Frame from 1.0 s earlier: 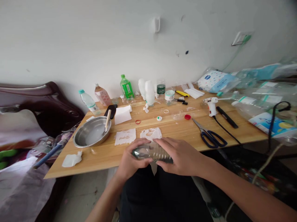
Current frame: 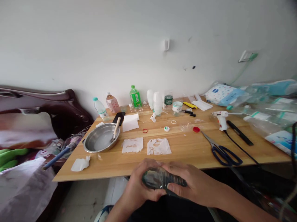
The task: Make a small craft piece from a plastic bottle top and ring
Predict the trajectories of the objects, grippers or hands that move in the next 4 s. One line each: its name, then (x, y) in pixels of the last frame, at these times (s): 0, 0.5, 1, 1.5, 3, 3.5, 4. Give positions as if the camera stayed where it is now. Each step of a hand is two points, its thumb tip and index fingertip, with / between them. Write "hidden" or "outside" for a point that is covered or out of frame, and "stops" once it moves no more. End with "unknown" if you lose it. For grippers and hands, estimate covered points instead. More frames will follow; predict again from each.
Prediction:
clear ribbed cut bottle section: (173, 182) (172, 152) (144, 112) stops
funnel-shaped cut bottle top: (152, 179) (144, 171) (133, 158) (135, 148) (133, 127) stops
clear water bottle with teal cap: (101, 109) (101, 109) (101, 109) (101, 109) hidden hidden (146, 165)
white and teal bottle label: (103, 113) (103, 113) (103, 113) (103, 113) hidden hidden (133, 166)
left hand: (168, 194)/(162, 166) (154, 184)/(150, 157) (135, 161)/(135, 145) (131, 148)/(127, 148) unknown
right hand: (168, 187)/(158, 169) (170, 153)/(160, 135) (140, 111)/(145, 105) (144, 114)/(148, 109) unknown

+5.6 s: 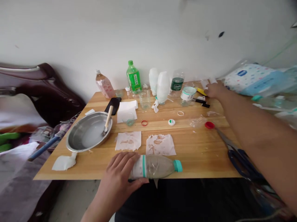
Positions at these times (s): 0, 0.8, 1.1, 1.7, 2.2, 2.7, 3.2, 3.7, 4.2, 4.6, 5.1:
clear water bottle with teal cap: (149, 167) (140, 160) (142, 161) (148, 193) (163, 194) (171, 197) (187, 202) (184, 197) (190, 204) (189, 204) (183, 203)
white and teal bottle label: (139, 166) (139, 169) (142, 170) (150, 205) (163, 206) (171, 211) (187, 213) (184, 209) (190, 218) (189, 216) (184, 210)
left hand: (146, 180)/(141, 157) (132, 171)/(138, 161) (133, 175)/(140, 164) (148, 218)/(146, 184) (161, 220)/(158, 183) outside/(167, 190) outside/(175, 220) outside/(175, 214) outside outside outside
right hand: (207, 81)/(205, 85) (227, 101)/(215, 96) outside/(155, 209) outside/(161, 195) outside/(160, 187) outside/(166, 182) (198, 221)/(188, 184) (187, 218)/(191, 181) outside/(195, 187) outside/(194, 187) (193, 212)/(180, 186)

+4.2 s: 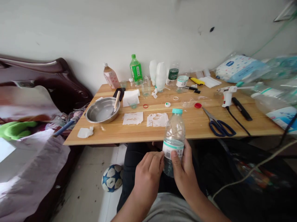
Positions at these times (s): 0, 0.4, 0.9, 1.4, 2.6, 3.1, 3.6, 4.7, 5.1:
clear water bottle with teal cap: (174, 143) (173, 143) (170, 146) (174, 142) (173, 145) (170, 150) (175, 157) stops
white and teal bottle label: (173, 150) (173, 149) (170, 150) (173, 148) (171, 151) (170, 153) (174, 160) (172, 163) (172, 163)
left hand: (161, 160)/(167, 154) (160, 156)/(164, 157) (158, 154)/(159, 157) (161, 155)/(166, 150) (158, 155)/(160, 157) (165, 154)/(162, 162) (168, 162)/(167, 170) (163, 158)/(162, 167) (160, 157)/(162, 167)
right hand: (173, 150)/(179, 136) (173, 149)/(178, 136) (175, 147)/(170, 139) (176, 146)/(177, 137) (174, 151)/(177, 139) (174, 151)/(171, 142) (173, 152)/(169, 147) (171, 151)/(165, 147) (172, 153)/(165, 146)

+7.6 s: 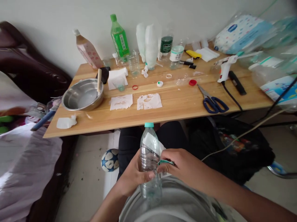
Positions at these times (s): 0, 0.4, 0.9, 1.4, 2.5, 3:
clear water bottle with teal cap: (150, 163) (147, 165) (145, 174) (144, 179) (152, 178) (154, 182)
white and teal bottle label: (161, 155) (161, 167) (158, 179) (161, 188) (173, 189) (174, 192)
left hand: (155, 173)/(155, 150) (153, 178)/(154, 160) (143, 177)/(154, 154) (143, 184)/(153, 168) (151, 185)/(157, 162) (152, 190)/(158, 165)
right hand: (157, 164)/(164, 169) (162, 174)/(160, 167) (174, 171)/(168, 178) (177, 181)/(173, 186) (160, 192)/(174, 191) (164, 199)/(184, 197)

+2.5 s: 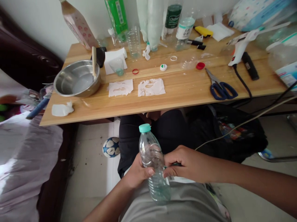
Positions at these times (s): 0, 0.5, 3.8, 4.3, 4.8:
clear water bottle with teal cap: (154, 164) (156, 168) (125, 144) (125, 141) (140, 123)
left hand: (154, 171)/(158, 150) (154, 175)/(160, 152) (119, 143)/(132, 131) (121, 138)/(132, 129) (133, 119)/(132, 105)
right hand: (162, 177)/(176, 176) (167, 183)/(186, 181) unknown

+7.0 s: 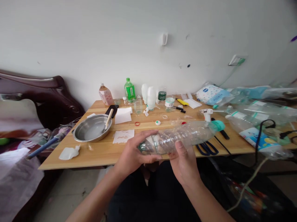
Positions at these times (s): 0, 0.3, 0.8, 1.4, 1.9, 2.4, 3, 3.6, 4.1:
funnel-shaped cut bottle top: (149, 146) (152, 150) (156, 154) (151, 153) (138, 158) (126, 118) stops
clear water bottle with teal cap: (186, 136) (185, 140) (183, 139) (181, 143) (211, 140) (191, 153) (191, 133) (148, 141) (145, 149)
left hand: (163, 160)/(158, 132) (169, 162)/(160, 136) (169, 163)/(157, 137) (166, 164)/(156, 138) (150, 166)/(143, 149) (134, 122)/(128, 116) (140, 123)/(134, 113) (143, 155)/(144, 133) (142, 159)/(141, 141)
right hand: (177, 138)/(178, 124) (180, 142)/(178, 127) (181, 142)/(175, 128) (195, 144)/(174, 130) (209, 136)/(201, 129) (185, 151)/(186, 140) (182, 138)/(195, 127) (197, 114)/(194, 112) (181, 99)/(184, 98)

